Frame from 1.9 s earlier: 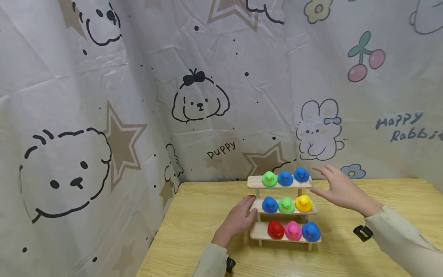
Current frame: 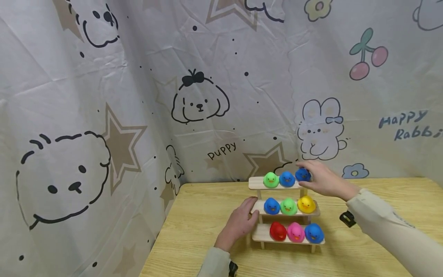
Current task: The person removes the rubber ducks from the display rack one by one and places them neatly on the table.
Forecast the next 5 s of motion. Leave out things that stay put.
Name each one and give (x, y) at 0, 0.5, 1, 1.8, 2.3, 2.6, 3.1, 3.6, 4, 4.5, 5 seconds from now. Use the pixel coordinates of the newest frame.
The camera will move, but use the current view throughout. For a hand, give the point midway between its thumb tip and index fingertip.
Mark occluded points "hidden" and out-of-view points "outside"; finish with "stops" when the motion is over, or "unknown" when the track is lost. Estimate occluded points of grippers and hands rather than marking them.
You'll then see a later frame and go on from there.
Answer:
blue rubber duck: (303, 175) (303, 176) (324, 174) (351, 196) (348, 201) (348, 204) (349, 208) (354, 211) stops
right hand: (295, 173) (296, 174) (318, 173) (341, 193) (340, 201) (340, 204) (340, 208) stops

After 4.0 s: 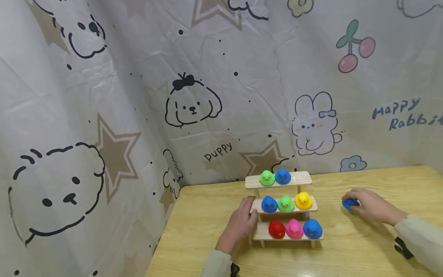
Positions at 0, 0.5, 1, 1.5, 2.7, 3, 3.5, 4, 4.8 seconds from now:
yellow rubber duck: (303, 201) (303, 201) (303, 201) (303, 201) (303, 201) (303, 199) (304, 198) (315, 197) (341, 195)
right hand: (342, 202) (342, 202) (341, 204) (337, 204) (300, 200) (296, 200) (297, 199) (309, 198) (332, 195)

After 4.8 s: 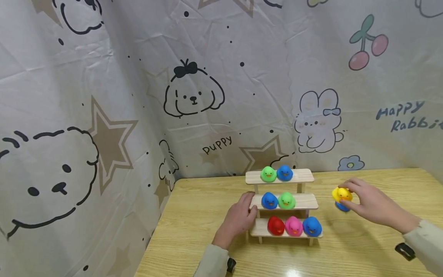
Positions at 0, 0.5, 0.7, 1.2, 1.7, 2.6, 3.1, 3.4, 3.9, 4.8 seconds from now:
yellow rubber duck: (342, 194) (347, 195) (348, 194) (354, 191) (365, 191) (367, 199) stops
right hand: (335, 194) (339, 195) (341, 194) (347, 191) (358, 189) (360, 198) stops

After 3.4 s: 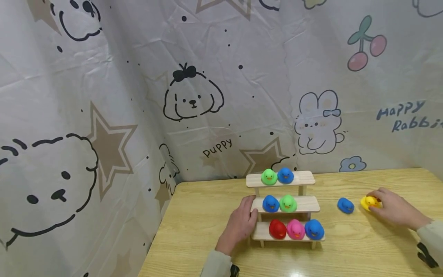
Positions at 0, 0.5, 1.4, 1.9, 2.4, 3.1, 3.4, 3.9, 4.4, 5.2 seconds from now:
right hand: (362, 201) (359, 202) (361, 201) (361, 202) (360, 203) (362, 203) (361, 203) (360, 203) (357, 198) (322, 208)

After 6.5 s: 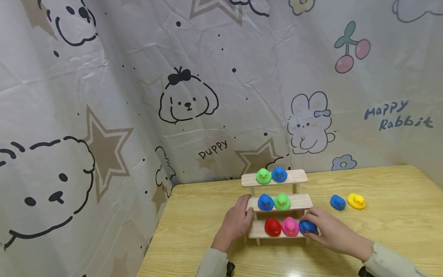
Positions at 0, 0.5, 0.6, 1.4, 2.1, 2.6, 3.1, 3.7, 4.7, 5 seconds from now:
blue rubber duck: (309, 227) (315, 225) (321, 221) (361, 201) (377, 197) (380, 198) (380, 199) (373, 208) (379, 201) (377, 200)
right hand: (300, 227) (309, 224) (315, 221) (352, 201) (369, 198) (374, 198) (373, 199) (367, 205) (371, 200) (370, 199)

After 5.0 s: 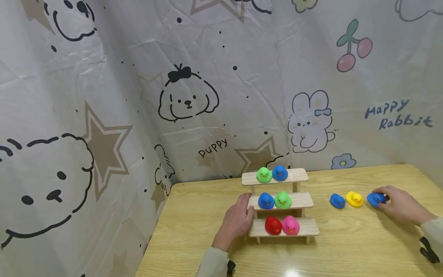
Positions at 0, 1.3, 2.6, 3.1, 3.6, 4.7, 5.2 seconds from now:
blue rubber duck: (280, 173) (280, 173) (280, 173) (280, 173) (279, 173) (307, 168) (339, 171)
right hand: (370, 198) (367, 197) (332, 174) (305, 172) (278, 173) (302, 167) (332, 172)

